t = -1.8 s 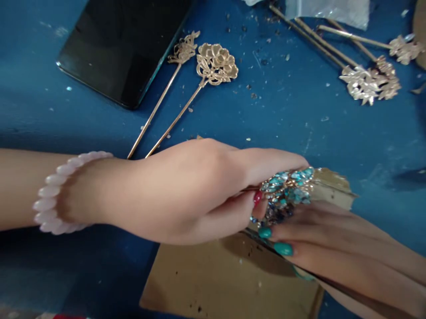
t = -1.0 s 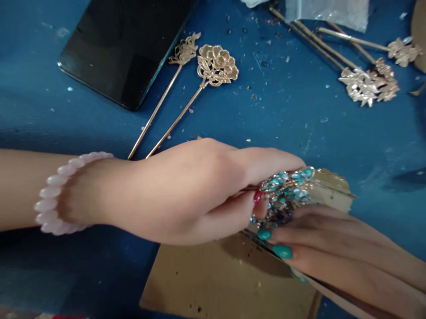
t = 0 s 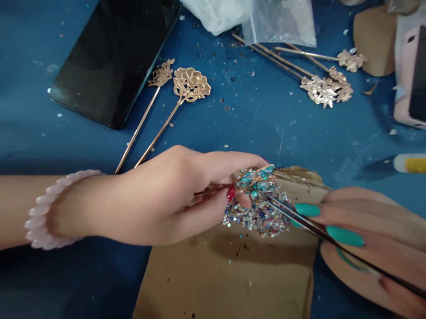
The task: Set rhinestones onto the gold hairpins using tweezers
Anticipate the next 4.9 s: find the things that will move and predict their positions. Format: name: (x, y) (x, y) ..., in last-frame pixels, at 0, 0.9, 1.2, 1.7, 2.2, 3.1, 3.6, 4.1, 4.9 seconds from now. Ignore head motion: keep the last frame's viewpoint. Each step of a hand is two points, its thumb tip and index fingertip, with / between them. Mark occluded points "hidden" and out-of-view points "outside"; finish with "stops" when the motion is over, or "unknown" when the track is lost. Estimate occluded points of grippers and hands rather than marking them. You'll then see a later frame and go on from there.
metal tweezers: (333, 239) (328, 254) (327, 250) (324, 248) (323, 246) (324, 245) (324, 246) (312, 265) (313, 268)
left hand: (225, 195)/(273, 184) (227, 195)/(263, 197) (225, 194)/(254, 199) (227, 195)/(266, 171) (226, 193)/(265, 172) (226, 191)/(268, 167) (227, 193)/(269, 178) (223, 186)/(266, 161) (219, 190)/(267, 184)
right hand: (317, 277)/(310, 254) (333, 270)/(329, 248) (326, 264)/(325, 244) (319, 257)/(320, 240) (319, 264)/(317, 245) (315, 262)/(311, 245) (321, 258)/(307, 250) (314, 271)/(296, 266) (324, 268)/(281, 262)

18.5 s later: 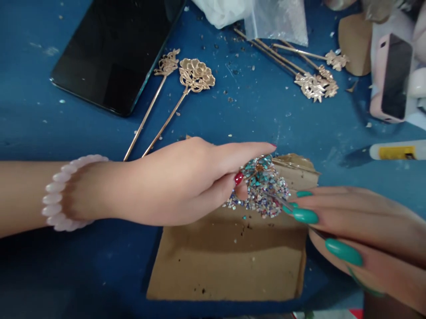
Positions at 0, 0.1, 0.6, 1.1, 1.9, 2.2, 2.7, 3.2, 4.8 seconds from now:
gold hairpin with turquoise rhinestones: (257, 167) (258, 169) (257, 172) (257, 172) (257, 175) (257, 176) stops
metal tweezers: (326, 237) (319, 230) (309, 229) (309, 231) (303, 225) (300, 225) (290, 216) (295, 217) hidden
left hand: (229, 171)/(274, 148) (230, 172)/(274, 151) (234, 173)/(278, 153) (231, 173)/(275, 153) (227, 176)/(272, 154) (226, 179)/(269, 157) (226, 177)/(268, 157) (230, 177)/(269, 160) (226, 177)/(268, 162)
right hand: (315, 238)/(311, 256) (312, 240)/(315, 255) (342, 245)/(308, 248) (332, 248)/(298, 249) (317, 214)/(304, 249) (318, 218)/(299, 245) (313, 217)/(292, 234) (317, 228)/(296, 239) unknown

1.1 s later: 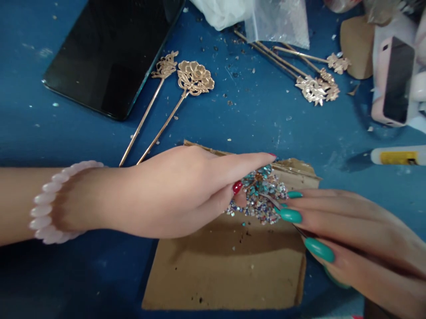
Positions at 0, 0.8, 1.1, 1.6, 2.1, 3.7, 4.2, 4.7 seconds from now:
gold hairpin with turquoise rhinestones: (256, 179) (257, 181) (257, 183) (258, 183) (257, 184) (257, 186) (251, 187) (244, 190)
metal tweezers: (310, 241) (303, 236) (300, 236) (290, 227) (295, 228) hidden (370, 231) (376, 232)
left hand: (229, 179)/(275, 159) (225, 183)/(271, 160) (225, 185)/(268, 162) (225, 184)/(268, 163) (228, 184)/(268, 166) (224, 183)/(268, 168) (216, 194)/(270, 167) (207, 196)/(255, 166)
right hand: (333, 261)/(297, 259) (318, 226)/(304, 262) (319, 231)/(299, 257) (313, 230)/(292, 246) (317, 241)/(296, 250) unknown

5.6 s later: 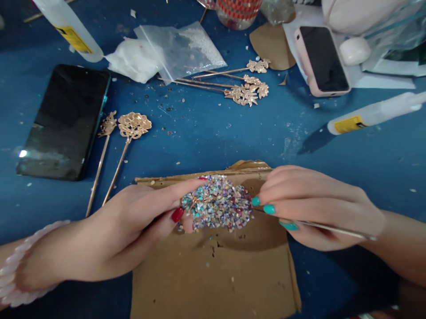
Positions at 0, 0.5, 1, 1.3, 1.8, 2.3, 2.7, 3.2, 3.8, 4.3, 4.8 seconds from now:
metal tweezers: (311, 223) (298, 216) (281, 209) (280, 212) (284, 217) (284, 214) (282, 216) (291, 217) (292, 224) (292, 234) (291, 241)
left hand: (169, 217)/(207, 180) (173, 212)/(210, 178) (177, 209)/(210, 177) (176, 210)/(209, 179) (176, 210)/(211, 180) (175, 214)/(212, 181) stops
right hand: (284, 218)/(272, 220) (275, 216)/(263, 219) (266, 212)/(256, 213) (266, 215)/(258, 218) (269, 216)/(258, 219) (268, 217)/(257, 217) (261, 214)/(254, 219) (265, 213)/(261, 221) (271, 218)/(265, 230) (269, 228)/(264, 237) (271, 236)/(263, 241)

